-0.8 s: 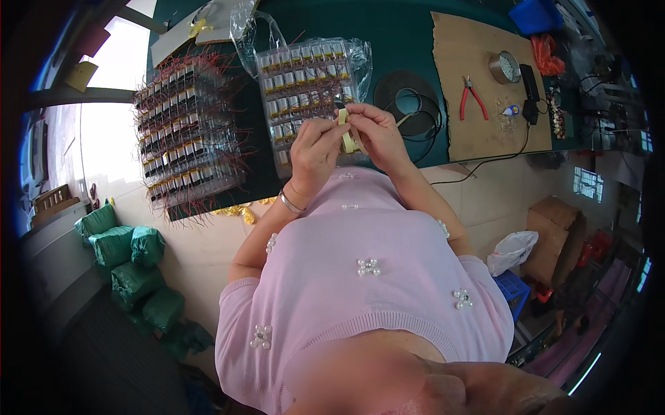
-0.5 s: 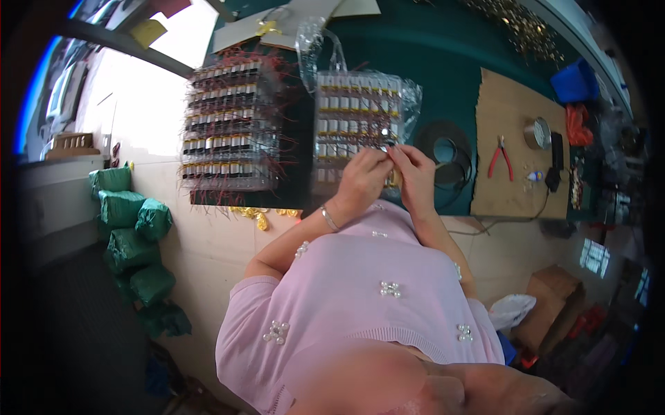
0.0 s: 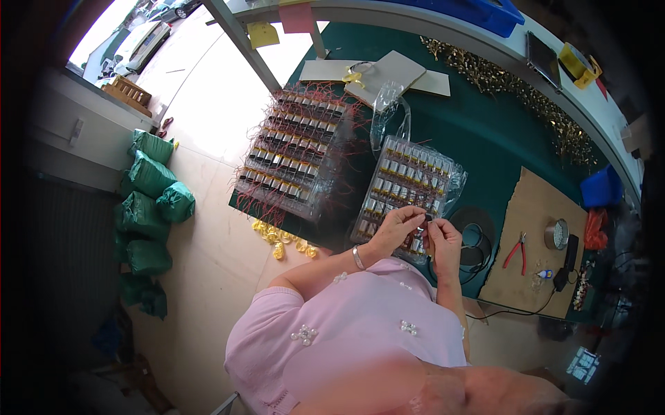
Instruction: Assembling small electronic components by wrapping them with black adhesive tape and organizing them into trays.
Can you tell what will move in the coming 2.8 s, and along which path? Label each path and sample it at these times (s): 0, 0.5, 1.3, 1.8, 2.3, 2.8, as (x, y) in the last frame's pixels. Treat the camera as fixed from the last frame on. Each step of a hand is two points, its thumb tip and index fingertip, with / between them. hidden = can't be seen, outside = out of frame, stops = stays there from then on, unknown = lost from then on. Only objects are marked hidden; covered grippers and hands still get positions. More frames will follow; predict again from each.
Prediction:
black adhesive tape strip with yellow backing: (429, 219) (426, 215) (469, 228) (459, 221) (456, 210) (440, 203)
small silver battery cell: hidden hidden hidden hidden (404, 180) (425, 209)
left hand: (422, 217)/(427, 216) (419, 210)/(423, 212) (413, 245)/(420, 235) (409, 244)/(412, 235) (404, 187)/(410, 175) (422, 210)/(427, 200)
right hand: (433, 223)/(428, 225) (429, 220)/(424, 223) (472, 229)/(470, 226) (461, 226)/(460, 224) (460, 220)/(460, 213) (445, 213)/(443, 207)

